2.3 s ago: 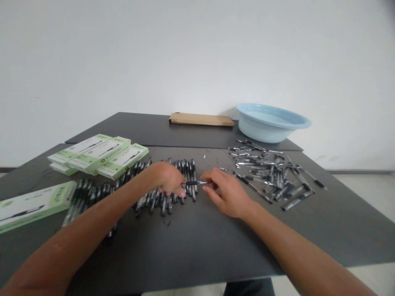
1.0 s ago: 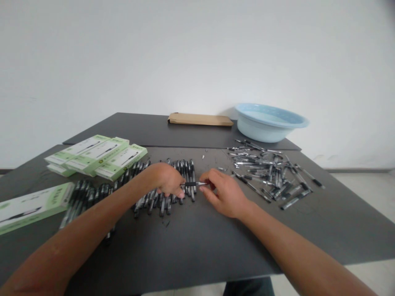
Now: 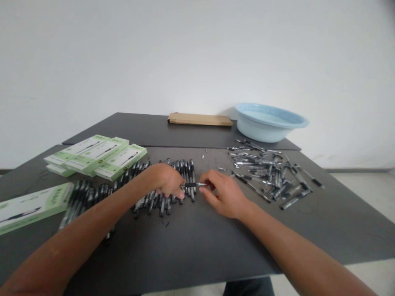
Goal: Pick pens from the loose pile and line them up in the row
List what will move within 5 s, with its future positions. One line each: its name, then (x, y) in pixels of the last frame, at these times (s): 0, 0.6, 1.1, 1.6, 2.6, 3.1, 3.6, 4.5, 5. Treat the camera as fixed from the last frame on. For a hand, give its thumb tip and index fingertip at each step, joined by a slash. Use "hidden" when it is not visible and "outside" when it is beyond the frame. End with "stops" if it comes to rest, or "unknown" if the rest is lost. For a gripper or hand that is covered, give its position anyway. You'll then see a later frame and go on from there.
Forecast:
clear pen with black grip: (189, 185) (189, 185) (189, 186) (189, 186) (190, 187) (190, 188) (191, 189) (190, 189) (181, 179)
left hand: (182, 198)/(181, 195) (182, 199)/(180, 196) (182, 199)/(180, 196) (182, 200)/(181, 195) (183, 200)/(182, 195) (184, 202)/(178, 201) (183, 203)/(175, 206) (182, 203)/(180, 204) (179, 190)/(182, 180)
right hand: (203, 190)/(202, 186) (202, 190)/(201, 187) (201, 189)/(200, 188) (201, 190)/(200, 190) (201, 190)/(200, 191) (201, 188)/(204, 194) (200, 191)/(203, 195) (200, 194)/(202, 194) (209, 182)/(203, 178)

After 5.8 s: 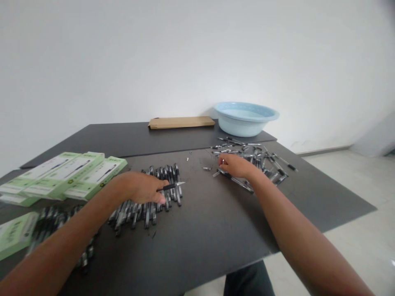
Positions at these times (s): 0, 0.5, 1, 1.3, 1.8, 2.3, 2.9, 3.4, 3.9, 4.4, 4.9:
clear pen cap: (216, 174) (216, 174) (209, 168) (204, 164) (204, 166) (199, 175) (196, 175) (201, 169) (203, 171) (196, 173) (193, 176)
left hand: (164, 199)/(167, 182) (164, 199)/(167, 183) (163, 200)/(167, 185) (162, 200)/(167, 187) (162, 200)/(167, 186) (162, 199)/(166, 186) (162, 198)/(166, 189) (161, 198)/(164, 189) (161, 198)/(164, 189) (162, 199)/(165, 189) (162, 200)/(165, 193)
right hand: (222, 166)/(221, 165) (227, 167)/(224, 166) (213, 169)/(212, 169) (206, 166)/(201, 161) (205, 165)/(205, 166) (199, 171)/(201, 172) (197, 174)/(195, 174) (201, 168)/(198, 171) (205, 171)/(201, 170) (200, 173)/(199, 171) (197, 179)/(196, 174)

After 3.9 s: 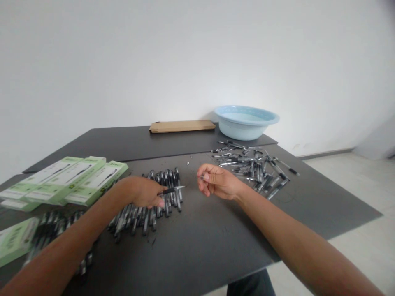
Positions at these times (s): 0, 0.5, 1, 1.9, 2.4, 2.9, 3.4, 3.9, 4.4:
clear pen with black grip: (167, 192) (167, 192) (167, 193) (169, 193) (171, 194) (171, 194) (168, 196) (168, 199) (170, 201)
clear pen cap: (202, 177) (196, 179) (193, 182) (188, 187) (184, 191) (183, 190) (181, 193) (180, 196) (182, 199)
left hand: (161, 203)/(164, 194) (162, 204)/(165, 194) (162, 205)/(165, 198) (163, 206)/(164, 203) (163, 207)/(164, 206) (165, 209)/(168, 199) (162, 210)/(168, 194) (159, 211)/(165, 197) (159, 212)/(166, 197)
right hand: (205, 177)/(201, 176) (200, 179)/(199, 176) (197, 185)/(196, 179) (193, 189)/(193, 185) (189, 194)/(188, 190) (188, 193)/(186, 190) (186, 195)/(185, 193) (186, 199)/(186, 196) (184, 199)/(187, 201)

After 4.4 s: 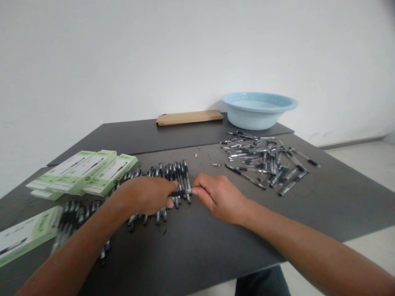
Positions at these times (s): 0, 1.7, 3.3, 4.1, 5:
clear pen with black grip: (178, 193) (172, 186) (174, 183) stops
clear pen cap: (191, 192) (187, 183) stops
black pen cap clip: hidden hidden (206, 164) (194, 174) (192, 179)
left hand: (168, 204)/(175, 189) (164, 196)/(174, 180) (167, 197)/(174, 183) (168, 198)/(174, 192) (169, 198)/(176, 188)
right hand: (193, 192)/(196, 194) (245, 142)/(245, 138) (203, 159)/(205, 161) (200, 173)/(199, 170) (198, 181)/(194, 179)

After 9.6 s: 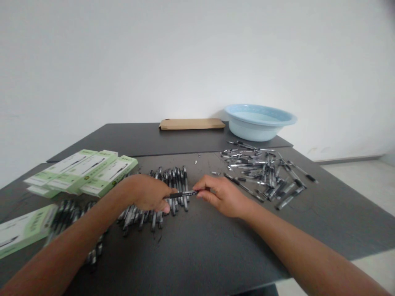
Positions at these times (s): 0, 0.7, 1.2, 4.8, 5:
clear pen with black grip: (175, 196) (177, 198) (179, 198) (187, 185) (191, 184)
clear pen cap: (188, 193) (190, 195) (192, 195) (206, 176) (208, 170)
black pen cap clip: (193, 192) (194, 195) (194, 196) (209, 175) (210, 167)
right hand: (199, 196)/(195, 193) (199, 198)/(187, 193) (201, 193)/(189, 195) (202, 180)/(201, 177) (208, 170)/(206, 170)

